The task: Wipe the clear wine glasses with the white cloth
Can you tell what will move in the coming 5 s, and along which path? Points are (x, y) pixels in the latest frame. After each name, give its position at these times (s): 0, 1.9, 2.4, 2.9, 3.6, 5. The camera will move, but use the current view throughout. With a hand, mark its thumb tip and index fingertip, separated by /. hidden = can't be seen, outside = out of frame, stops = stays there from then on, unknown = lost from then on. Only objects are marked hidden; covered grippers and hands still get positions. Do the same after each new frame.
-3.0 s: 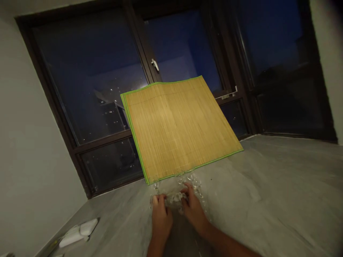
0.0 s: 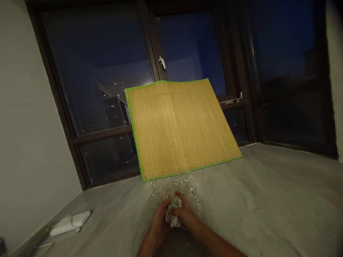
white cloth: (174, 212) (176, 207) (176, 206) (177, 206) (176, 205) (175, 199)
clear wine glass: (153, 188) (153, 188) (153, 188) (153, 188) (153, 188) (160, 203)
clear wine glass: (171, 203) (193, 199) stops
right hand: (172, 210)/(175, 192) (180, 215)/(177, 196) (181, 214)/(178, 195) (181, 214)/(178, 195) (180, 214)/(176, 196) (176, 205)/(176, 186)

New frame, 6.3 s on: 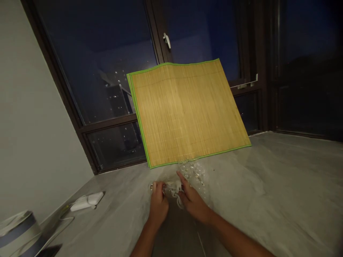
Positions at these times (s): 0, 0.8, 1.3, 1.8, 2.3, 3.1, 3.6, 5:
white cloth: (176, 190) (174, 191) (176, 193) (175, 189) (221, 163) (217, 166) (216, 166) (204, 172)
clear wine glass: (167, 188) (166, 189) (168, 191) (170, 190) (184, 190) (191, 187) (192, 188) (186, 183)
clear wine glass: (199, 184) (199, 184) (199, 184) (199, 184) (199, 184) (199, 184) (199, 184) (201, 177)
left hand: (164, 194)/(169, 190) (165, 198)/(169, 195) (165, 203)/(170, 195) (170, 198)/(172, 192) (190, 196)/(185, 191) (188, 203)/(187, 190) (202, 204)/(194, 186) (188, 193)/(192, 187)
right hand: (178, 191)/(178, 171) (181, 201)/(175, 174) (177, 208)/(173, 177) (178, 197)/(173, 177) (216, 162)/(223, 156) (215, 166)/(220, 160) (214, 166)/(219, 161) (206, 178)/(201, 168)

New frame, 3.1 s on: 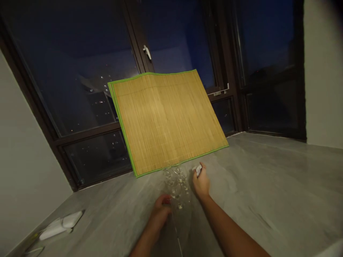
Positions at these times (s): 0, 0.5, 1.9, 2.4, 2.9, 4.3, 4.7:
white cloth: (198, 170) (198, 170) (187, 177) hidden hidden hidden hidden
clear wine glass: (173, 194) (175, 196) (169, 191) hidden hidden (134, 202) (135, 203)
clear wine glass: (183, 188) (183, 188) (184, 182) (183, 180) (182, 179) (166, 182) (166, 181)
clear wine glass: (169, 176) (169, 176) (163, 180) hidden hidden (132, 191) (132, 191)
clear wine glass: (180, 175) (180, 175) (178, 173) (178, 172) (178, 172) (163, 175) (164, 174)
left hand: (171, 211)/(171, 197) (185, 210)/(178, 192) (172, 201)/(176, 194) unknown
right hand: (196, 170)/(201, 164) (196, 171)/(200, 164) (189, 182)/(185, 173) (181, 188)/(181, 181) (179, 183)/(180, 180) (166, 184)/(168, 182) (167, 182)/(166, 185)

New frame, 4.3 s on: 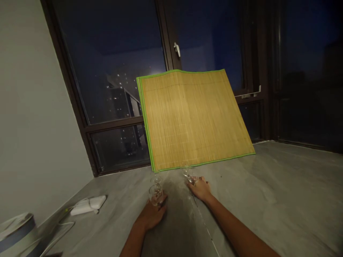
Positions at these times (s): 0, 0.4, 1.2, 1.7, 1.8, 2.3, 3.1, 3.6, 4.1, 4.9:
white cloth: hidden hidden hidden hidden hidden hidden (194, 191) (194, 193) (198, 181) (200, 176)
clear wine glass: (156, 195) (157, 196) (156, 194) (155, 194) (155, 195) (154, 196) (150, 196) (167, 189) (191, 189) (194, 189)
clear wine glass: (192, 180) (192, 178) (165, 188) (171, 192) (171, 193) (173, 190) stops
clear wine glass: (187, 173) (188, 171) (165, 180) (168, 182) stops
left hand: (166, 207)/(167, 195) (166, 206)/(167, 195) (161, 210)/(166, 193) (162, 210)/(167, 195) (163, 209)/(166, 195) (162, 211)/(164, 203) (157, 208)/(155, 207) (175, 206)/(173, 204) (192, 192)/(188, 187) (192, 201)/(192, 192)
right hand: (188, 182)/(189, 181) (189, 180)/(188, 183) (169, 191)/(169, 190) (171, 201)/(176, 191) (172, 205)/(176, 191) (177, 202)/(179, 191) (199, 192)/(195, 174) (199, 191)/(196, 173) (202, 181)/(208, 168) (205, 176)/(209, 164)

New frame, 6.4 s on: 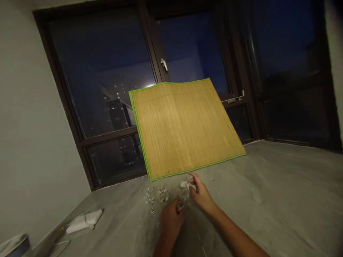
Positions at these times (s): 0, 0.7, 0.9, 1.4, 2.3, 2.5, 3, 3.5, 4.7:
white cloth: (187, 186) (190, 184) (190, 185) (186, 187) (186, 194) (185, 200) (188, 195) (195, 185) (186, 200)
left hand: (182, 208)/(180, 199) (181, 208)/(179, 198) (182, 208)/(180, 198) (180, 208)/(178, 199) (181, 210)/(180, 200) (181, 211)/(182, 202) (184, 207)/(184, 199) (185, 208)/(184, 203) (180, 198)/(178, 192)
right hand: (191, 186)/(188, 174) (192, 188)/(192, 170) (191, 185)/(194, 171) (192, 190)/(185, 180) (189, 188)/(185, 178) (187, 193)/(180, 183) (187, 182)/(185, 179) (201, 175)/(201, 169) (186, 211)/(177, 190)

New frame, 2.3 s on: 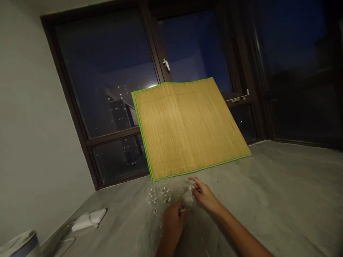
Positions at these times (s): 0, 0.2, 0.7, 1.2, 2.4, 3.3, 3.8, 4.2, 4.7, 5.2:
white cloth: (189, 195) (188, 201) (190, 196) (198, 186) (188, 201) (200, 188) (206, 186) (206, 173) (184, 194) (184, 188)
clear wine glass: (187, 200) (187, 203) (189, 199) (187, 198) (183, 196) (198, 183) (200, 181) stops
clear wine glass: (167, 199) (167, 199) (167, 199) (167, 199) (167, 199) (167, 199) (166, 200) (167, 202) (177, 197) (180, 194)
left hand: (184, 211)/(183, 201) (183, 212)/(185, 203) (187, 208)/(187, 200) (188, 209)/(187, 204) (183, 199)/(180, 192) (162, 200)/(157, 198) (170, 202)/(163, 200) (173, 200)/(168, 196) (178, 201)/(171, 189) (181, 201)/(175, 188)
right hand: (192, 189)/(187, 179) (190, 194)/(183, 184) (190, 183)/(188, 180) (204, 176)/(204, 170) (189, 212)/(180, 190) (201, 191)/(202, 178) (209, 190)/(211, 177) (205, 179)/(209, 166) (189, 199)/(185, 179) (193, 194)/(187, 178)

